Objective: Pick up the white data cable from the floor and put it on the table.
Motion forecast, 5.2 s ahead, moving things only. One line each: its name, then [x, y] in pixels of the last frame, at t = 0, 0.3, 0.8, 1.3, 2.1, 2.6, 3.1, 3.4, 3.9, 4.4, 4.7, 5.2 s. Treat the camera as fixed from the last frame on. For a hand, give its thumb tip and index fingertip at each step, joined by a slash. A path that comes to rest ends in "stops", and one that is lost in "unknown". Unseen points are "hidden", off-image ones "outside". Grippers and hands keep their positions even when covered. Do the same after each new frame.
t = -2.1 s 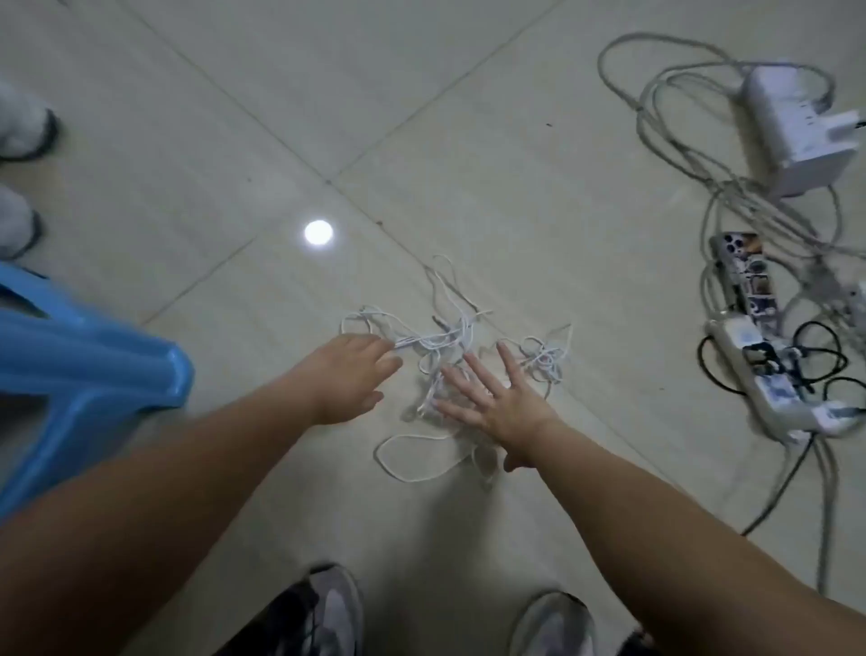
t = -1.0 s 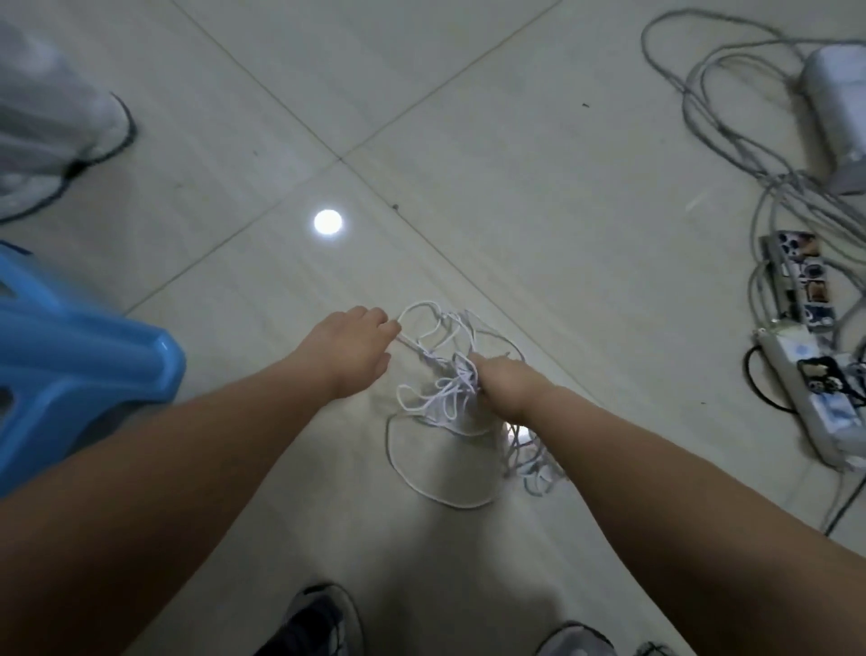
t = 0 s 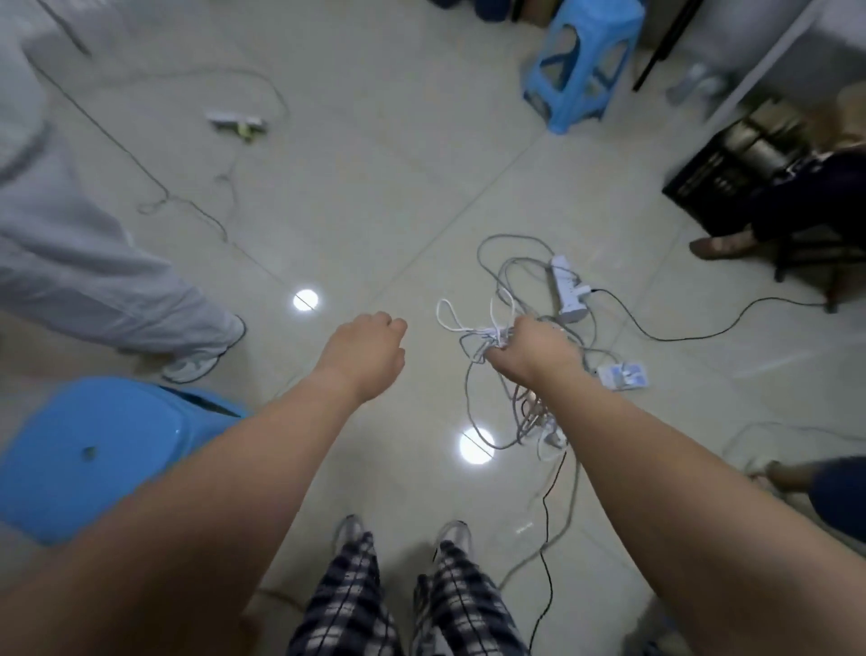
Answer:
white data cable: [497, 352] [546, 318] [610, 255] [532, 104] outside outside outside outside outside outside outside outside
left hand: [398, 342]/[396, 323] [446, 297]/[443, 271] [490, 265]/[484, 248] [450, 124]/[448, 118] outside outside outside outside outside outside outside outside
right hand: [490, 344]/[514, 335] [536, 310]/[559, 303] [594, 249]/[612, 243] [532, 120]/[545, 120] outside outside outside outside outside outside outside outside

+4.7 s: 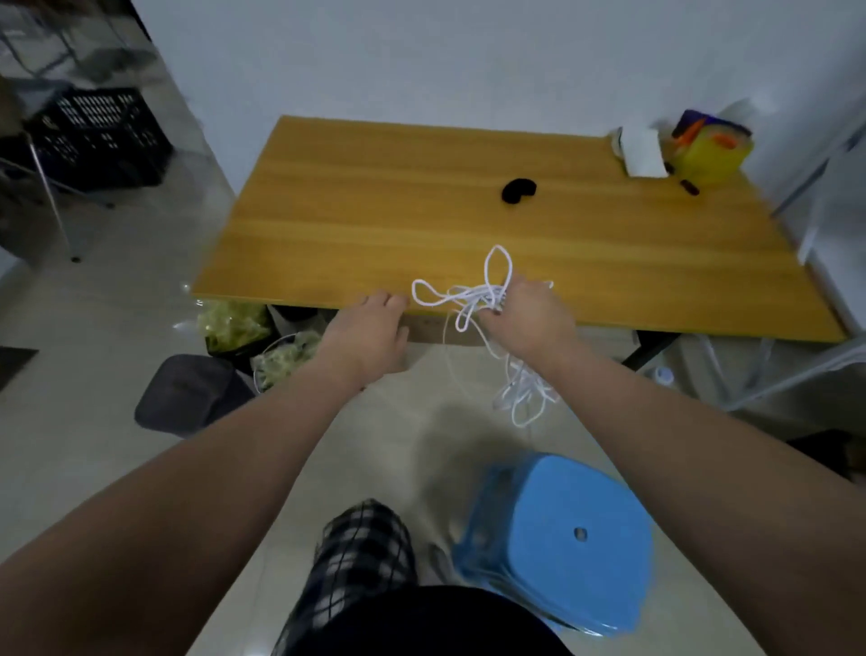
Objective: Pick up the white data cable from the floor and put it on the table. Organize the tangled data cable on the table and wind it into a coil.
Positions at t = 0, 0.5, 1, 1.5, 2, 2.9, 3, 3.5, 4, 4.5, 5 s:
white data cable: [490, 318] [493, 208] [528, 124] [591, 137] [582, 217] [595, 233] [592, 229] [580, 223] [588, 229] [601, 240] [582, 236]
left hand: [403, 323]/[403, 297] [427, 226]/[431, 208] [466, 162]/[471, 148] [540, 162]/[531, 159] [572, 215]/[563, 215] [585, 257]/[578, 240] [584, 245]/[577, 241] [537, 209]/[533, 211] [552, 208]/[559, 195] [576, 236]/[565, 234] [597, 223]/[589, 190]
right hand: [485, 303]/[506, 291] [496, 194]/[508, 204] [537, 104]/[551, 105] [591, 130]/[603, 128] [587, 200]/[593, 192] [596, 262]/[600, 249] [585, 268]/[586, 246] [612, 221]/[605, 215] [626, 215]/[626, 227] [672, 156]/[667, 160] [655, 158]/[653, 165]

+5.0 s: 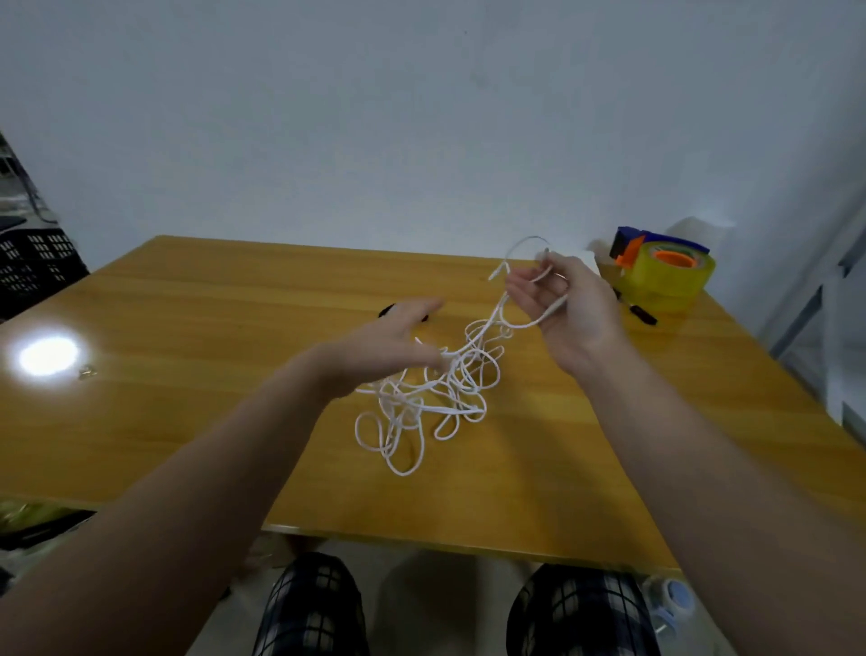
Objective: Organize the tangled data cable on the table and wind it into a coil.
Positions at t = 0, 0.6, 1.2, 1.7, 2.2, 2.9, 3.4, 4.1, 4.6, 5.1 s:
white data cable: [444, 379] [430, 379] [429, 385] [428, 385] [430, 394] [438, 392] [444, 388] [457, 383] [475, 393] [478, 391]
left hand: [453, 356]/[453, 306] [447, 237]/[444, 275] [409, 271]/[402, 298] [432, 229]/[429, 253] [433, 249]/[450, 265] [477, 253]/[449, 303] [451, 266]/[459, 299] [403, 226]/[406, 248] [429, 251]/[450, 259] [467, 292]/[468, 313]
right hand: [542, 256]/[537, 265] [469, 253]/[466, 222] [503, 247]/[510, 261] [490, 311]/[489, 306] [478, 332]/[458, 328] [475, 282]/[458, 266] [493, 257]/[483, 287] [502, 293]/[491, 300] [464, 347]/[453, 348] [456, 315]/[447, 314]

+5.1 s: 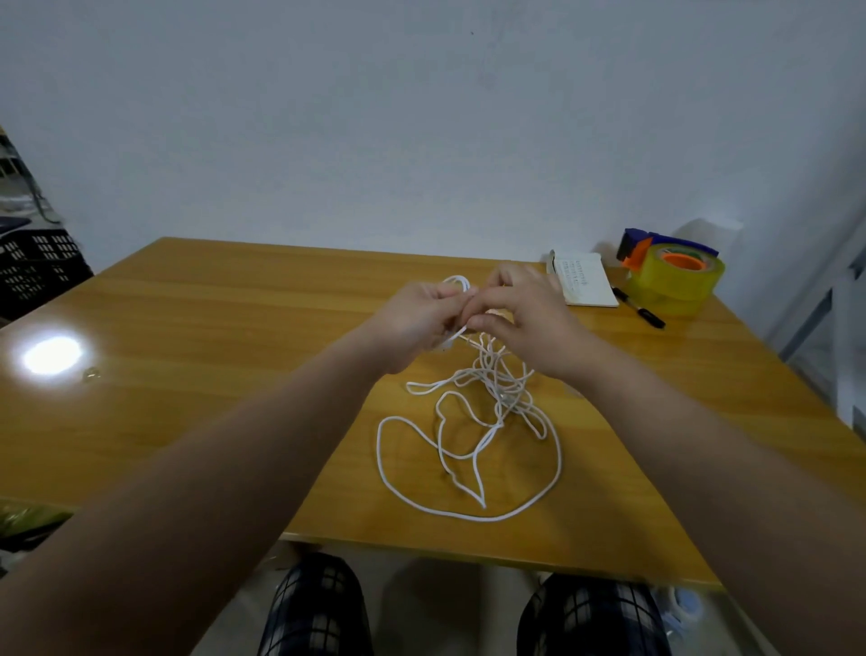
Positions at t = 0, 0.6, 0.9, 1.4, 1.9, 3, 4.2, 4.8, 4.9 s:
white data cable: [487, 396] [488, 392] [493, 392] [486, 383] [490, 381] [484, 401] [487, 382] stops
left hand: [476, 295]/[477, 317] [464, 278]/[450, 322] [487, 279]/[450, 320] [429, 266]/[435, 284] [451, 243]/[451, 279] [459, 265]/[473, 277] [447, 313]/[442, 325] [450, 262]/[452, 282] [462, 262]/[465, 280]
right hand: [464, 319]/[456, 318] [474, 314]/[475, 330] [481, 283]/[505, 318] [498, 310]/[497, 321] [503, 285]/[515, 319] [472, 342]/[461, 337] [499, 294]/[499, 329] [510, 343]/[481, 306] [497, 311]/[474, 306]

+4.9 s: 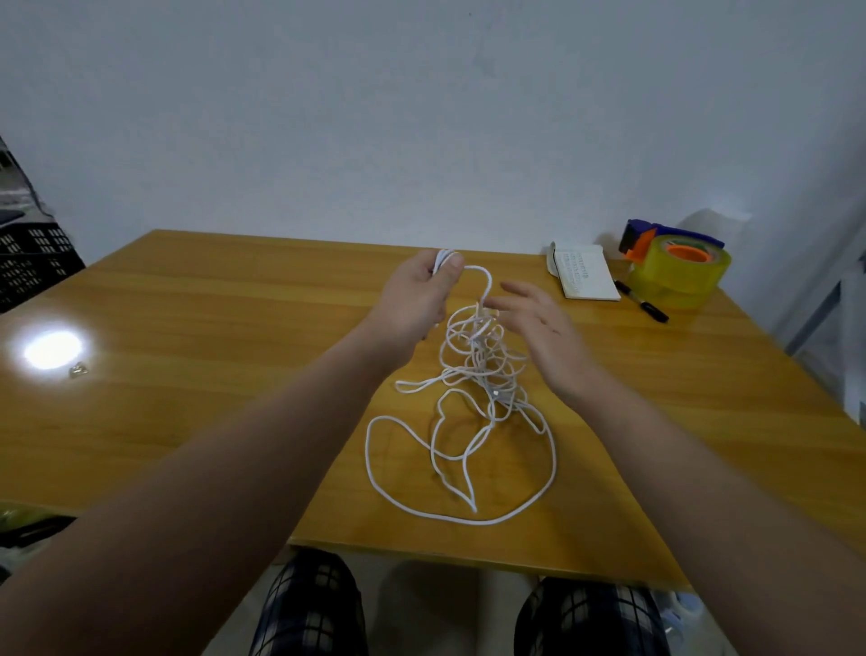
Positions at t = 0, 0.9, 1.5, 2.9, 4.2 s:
white data cable: [478, 375] [481, 381] [481, 374] [477, 378] [496, 384]
left hand: [457, 254]/[460, 272] [422, 253]/[403, 297] [366, 225]/[345, 244] [474, 260]/[465, 299] [439, 285]/[454, 317]
right hand: [493, 305]/[469, 300] [469, 289]/[480, 325] [524, 345]/[519, 357] [481, 289]/[495, 314] [497, 287]/[493, 313]

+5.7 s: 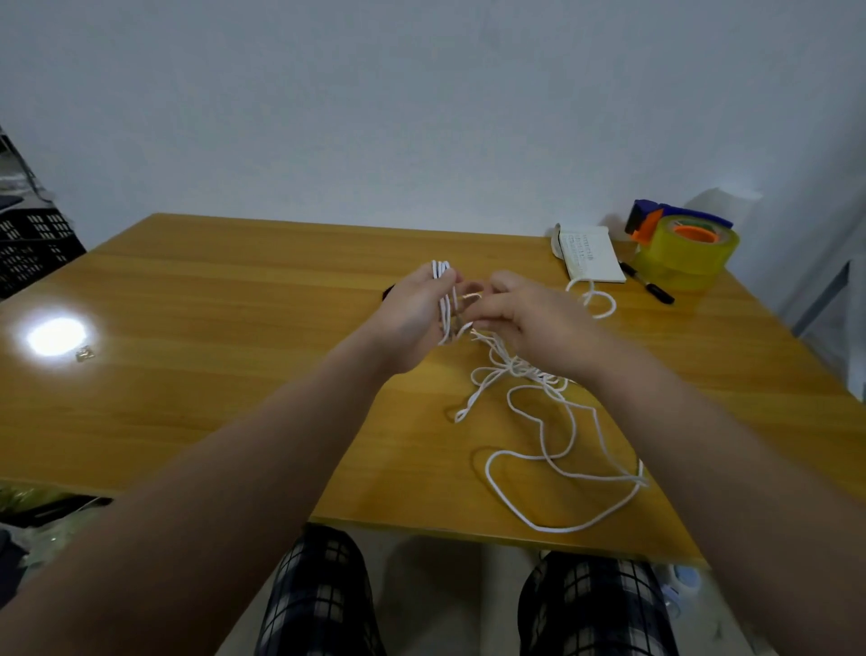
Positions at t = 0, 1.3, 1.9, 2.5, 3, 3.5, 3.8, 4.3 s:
white data cable: [517, 372] [508, 368] [502, 369] [516, 361] [498, 370] [507, 368] [483, 367] [508, 383]
left hand: [454, 272]/[464, 279] [453, 291]/[447, 323] [403, 304]/[403, 333] [482, 266]/[460, 303] [443, 247]/[458, 259] [376, 255]/[384, 273] [411, 253]/[420, 263] [470, 289]/[480, 296]
right hand: [472, 319]/[452, 315] [509, 289]/[503, 293] [477, 326]/[489, 299] [549, 266]/[568, 320] [462, 351]/[470, 350] [505, 325]/[512, 354] [457, 358]/[464, 333] [451, 340]/[457, 330]

